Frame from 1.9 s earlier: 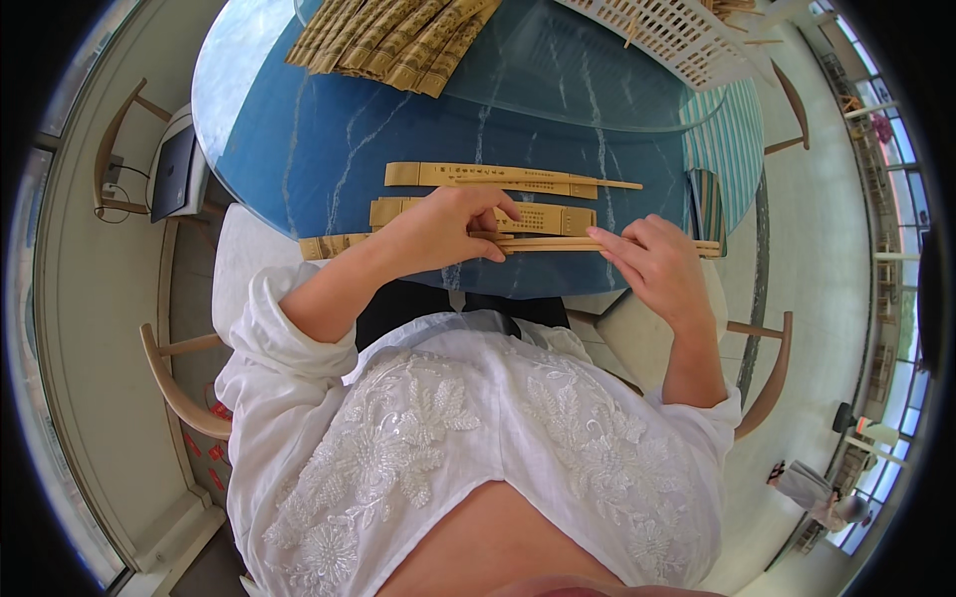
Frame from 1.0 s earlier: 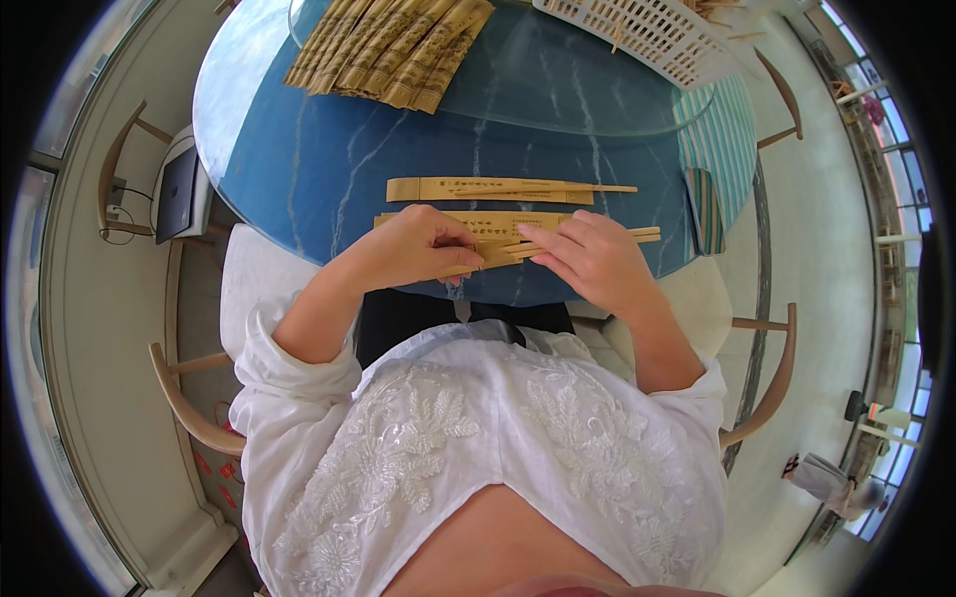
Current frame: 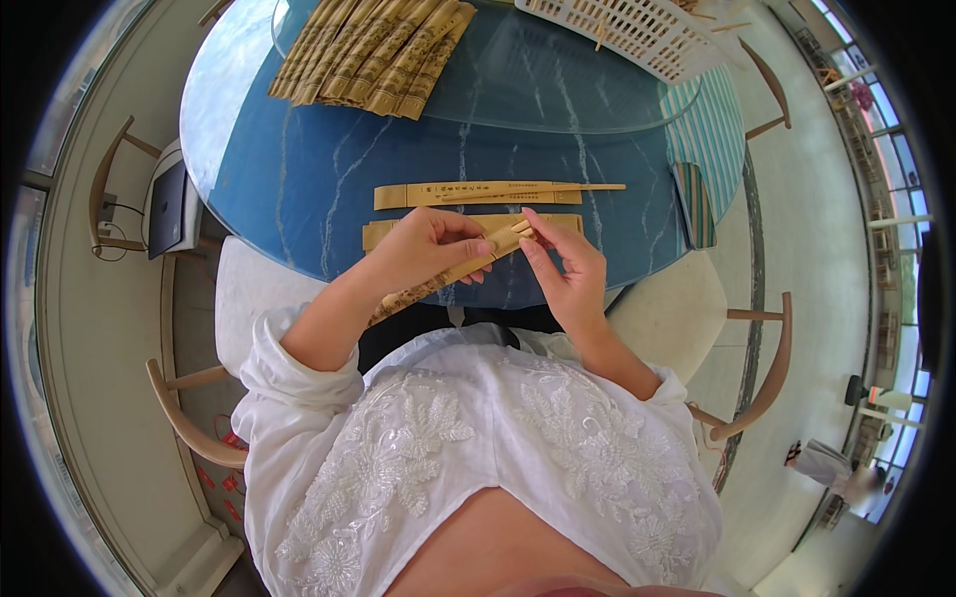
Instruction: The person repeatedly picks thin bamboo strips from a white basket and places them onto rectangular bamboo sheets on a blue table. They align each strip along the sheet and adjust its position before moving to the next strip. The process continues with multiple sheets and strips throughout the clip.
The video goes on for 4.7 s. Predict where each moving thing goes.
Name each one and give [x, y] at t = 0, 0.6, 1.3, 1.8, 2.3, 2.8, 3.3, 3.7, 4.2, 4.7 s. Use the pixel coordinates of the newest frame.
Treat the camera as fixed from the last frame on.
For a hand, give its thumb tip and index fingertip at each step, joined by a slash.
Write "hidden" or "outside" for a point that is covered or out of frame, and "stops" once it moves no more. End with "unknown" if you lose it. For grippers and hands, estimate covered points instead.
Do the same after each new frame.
printed tan paper sleeve: [444, 275] [526, 237] [543, 240] [543, 234] [394, 58] [390, 42] stops
single bamboo chopstick: [532, 191] [532, 191] [532, 191] [532, 191] [532, 191] [532, 191] [532, 191] [503, 192] [512, 123] [492, 115]
left hand: [491, 244]/[496, 247] [423, 282]/[438, 277] [441, 287]/[456, 281] [437, 282]/[452, 280] [353, 131]/[370, 127] [351, 89]/[361, 89] [372, 157]/[370, 146] [445, 212]/[442, 194] [409, 165]/[410, 158] [392, 167]/[395, 157]
right hand: [519, 245]/[527, 206] [641, 200]/[648, 180] [645, 202]/[660, 181] [641, 196]/[659, 174] [604, 206]/[605, 187] [592, 207]/[587, 192] [578, 203]/[578, 190] [560, 191]/[562, 185] [621, 48]/[623, 36] outside

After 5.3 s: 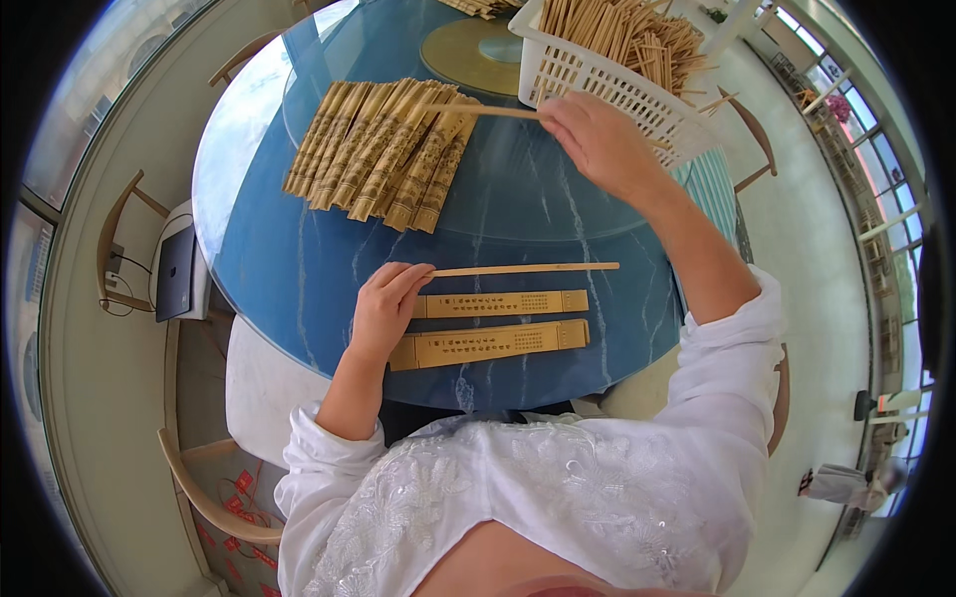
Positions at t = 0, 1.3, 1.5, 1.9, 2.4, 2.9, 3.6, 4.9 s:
single bamboo chopstick: [517, 269] [545, 379] [595, 339] [598, 328] [604, 325] [599, 323] [563, 338] [551, 327]
single bamboo chopstick: [515, 113] [546, 373] [597, 330] [600, 320] [606, 317] [603, 314] [568, 327] [551, 319]
printed tan paper sleeve: [490, 343] [490, 343] [490, 343] [493, 339] [491, 338] [488, 342] [446, 318] [451, 358]
left hand: [425, 279]/[428, 269] [467, 366]/[467, 348] [463, 361]/[462, 339] [457, 355]/[463, 341] [458, 354]/[464, 343] [462, 354]/[462, 343] [433, 314]/[436, 307] [517, 373]/[527, 356]
right hand: [553, 130]/[554, 117] [550, 372]/[538, 354] [592, 348]/[592, 324] [598, 334]/[602, 309] [600, 332]/[605, 306] [605, 333]/[609, 306] [563, 357]/[568, 322] [540, 364]/[538, 327]

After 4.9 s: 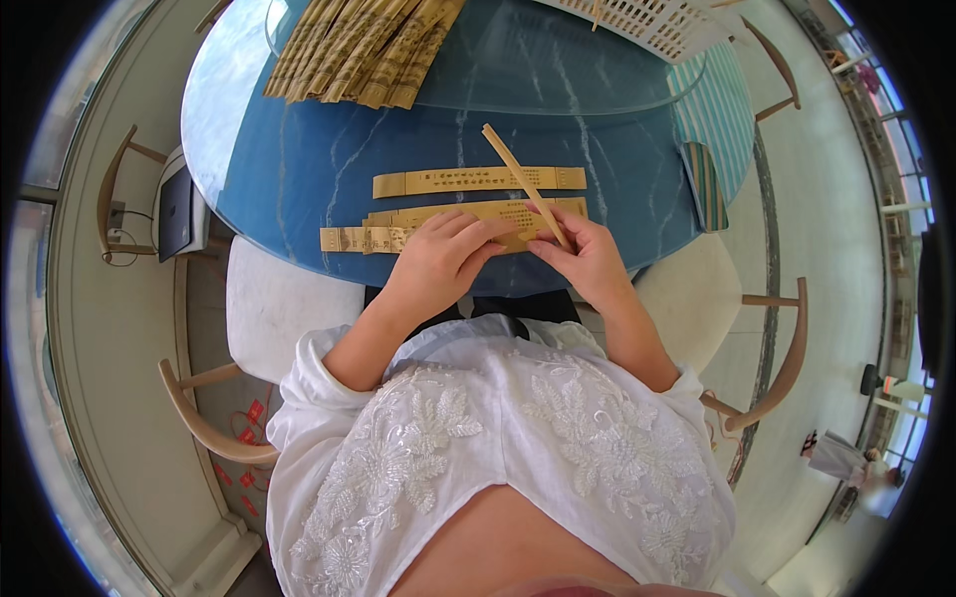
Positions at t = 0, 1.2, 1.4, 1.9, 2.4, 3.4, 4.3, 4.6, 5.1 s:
single bamboo chopstick: [538, 199] [525, 222] [552, 223] [598, 256] [597, 255] [560, 239] [554, 224] [548, 219] hidden
single bamboo chopstick: [542, 197] [527, 217] [555, 218] [598, 252] [597, 249] [559, 233] [552, 218] [545, 213] hidden
printed tan paper sleeve: [430, 237] [438, 271] [430, 268] [422, 267] [418, 268] [425, 244] [437, 246] [446, 251] [522, 226]
left hand: [501, 250]/[511, 229] [509, 261]/[506, 250] [501, 253]/[498, 244] [490, 241]/[487, 235] [500, 259]/[496, 251] [466, 250]/[465, 235] [485, 239]/[485, 229] [492, 233]/[493, 228] [461, 239]/[464, 235]
right hand: [532, 246]/[529, 207] [529, 248]/[524, 209] [549, 241]/[548, 203] [597, 265]/[585, 238] [590, 262]/[570, 239] [590, 238]/[580, 211] [580, 214]/[571, 199] [543, 238]/[554, 201] [635, 190]/[643, 174]

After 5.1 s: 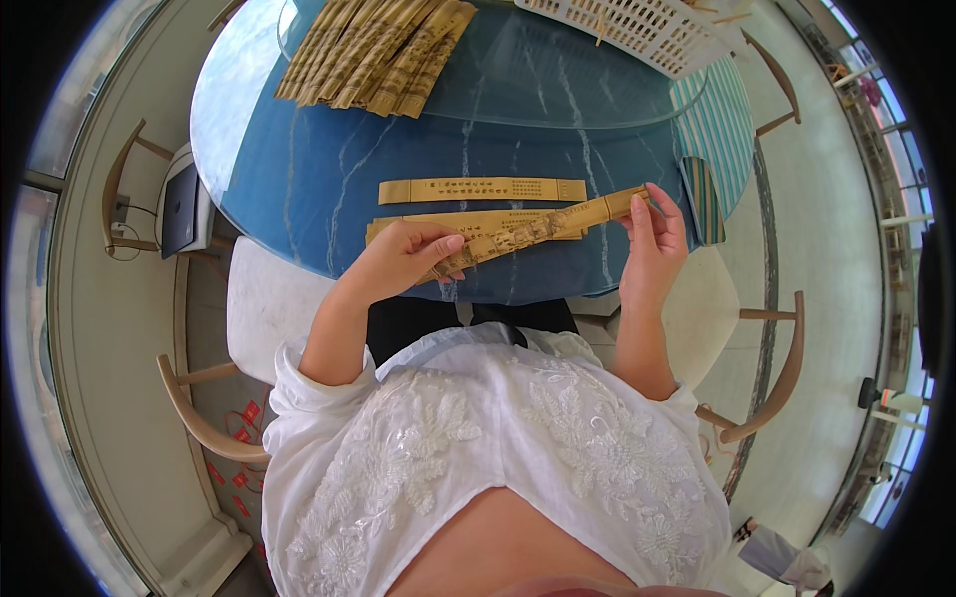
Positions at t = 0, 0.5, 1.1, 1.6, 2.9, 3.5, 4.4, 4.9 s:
printed tan paper sleeve: [523, 234] [561, 226] [547, 227] [394, 41] [372, 49] stops
pair of bamboo chopsticks: hidden hidden hidden hidden hidden hidden outside [533, 87]
left hand: [464, 246]/[466, 242] [454, 264]/[463, 248] [438, 257]/[449, 241] [343, 107]/[348, 100] [398, 131]/[394, 118] [405, 137]/[398, 131] [399, 129]/[393, 126] [473, 210]/[485, 202]
right hand: [634, 201]/[642, 186] [662, 196]/[678, 184] [653, 196]/[669, 185] [650, 204]/[656, 185] outside outside outside [525, 88]/[521, 90]

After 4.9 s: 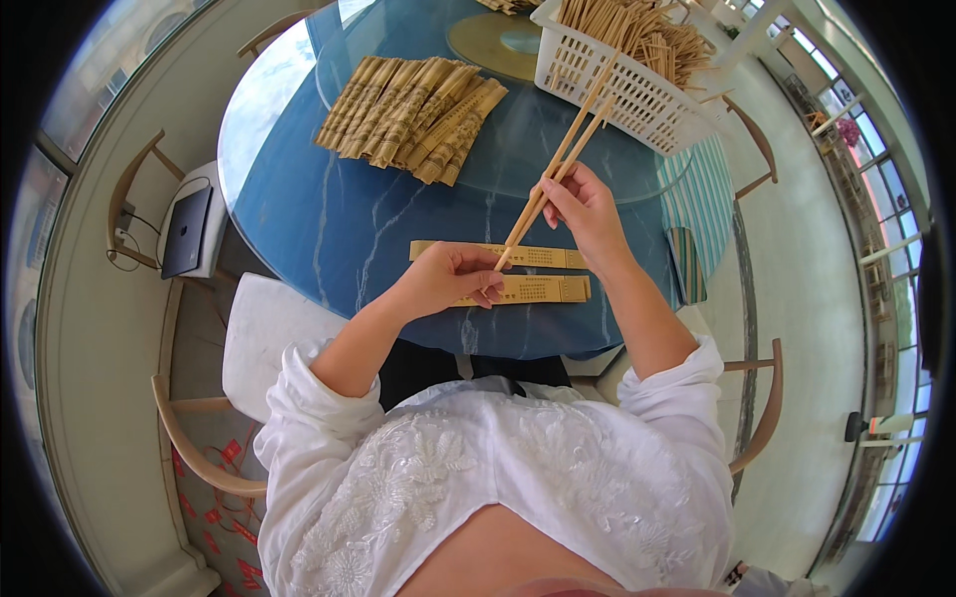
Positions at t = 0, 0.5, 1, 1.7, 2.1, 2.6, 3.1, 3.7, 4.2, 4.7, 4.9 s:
pair of bamboo chopsticks: [557, 170] [515, 291] [523, 324] [535, 335] [542, 332] [607, 282] [616, 276] [619, 270] [613, 267] [600, 281] [599, 280]
printed tan paper sleeve: [500, 255] [500, 255] [500, 255] [500, 255] [500, 255] [500, 254] [501, 252] [498, 251] [495, 268] [475, 286] [471, 287]
left hand: [498, 274]/[506, 267] [470, 337]/[481, 334] [452, 360]/[464, 357] [455, 329]/[467, 320] [464, 324]/[478, 315] [441, 264]/[445, 246] [442, 258]/[443, 251] [436, 252]/[438, 246] [418, 263]/[420, 261] [392, 263]/[394, 261] [391, 255]/[394, 257]
right hand: [552, 172]/[547, 173] [593, 270]/[594, 255] [588, 306]/[578, 297] [585, 347]/[573, 328] [586, 347]/[578, 327] [628, 316]/[631, 293] [635, 311]/[640, 289] [638, 308]/[644, 285] [634, 306]/[639, 284] [624, 311]/[624, 289] [623, 310]/[622, 288]

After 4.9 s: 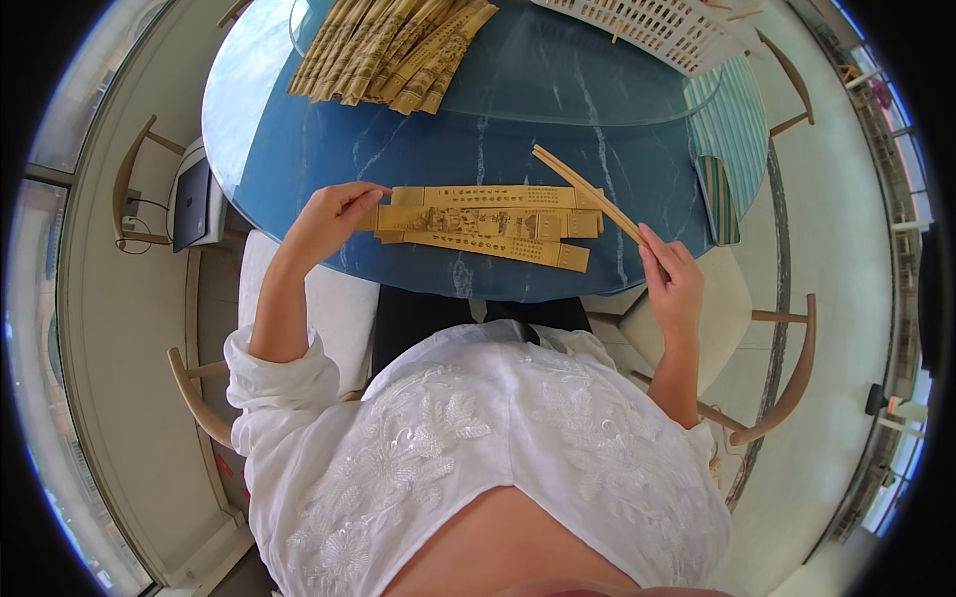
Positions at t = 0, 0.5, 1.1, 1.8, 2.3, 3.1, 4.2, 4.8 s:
pair of bamboo chopsticks: [615, 213] [609, 202] [558, 213] [464, 228] [524, 174] [531, 173] [599, 222] [608, 255]
printed tan paper sleeve: [471, 222] [464, 229] [439, 209] [455, 215] [437, 234] [443, 240] [423, 248] [423, 237]
left hand: [377, 196]/[383, 197] [361, 207]/[370, 191] [405, 280]/[406, 256] [458, 270]/[454, 276] [508, 322]/[497, 324] [522, 276]/[532, 258] [518, 247]/[515, 225] [515, 248]/[514, 227]
right hand: [643, 249]/[642, 224] [646, 246]/[645, 221] [598, 259]/[596, 232] [504, 299]/[506, 248] [536, 260]/[542, 219] [547, 256]/[549, 214] [638, 261]/[635, 233] [659, 276]/[649, 252]

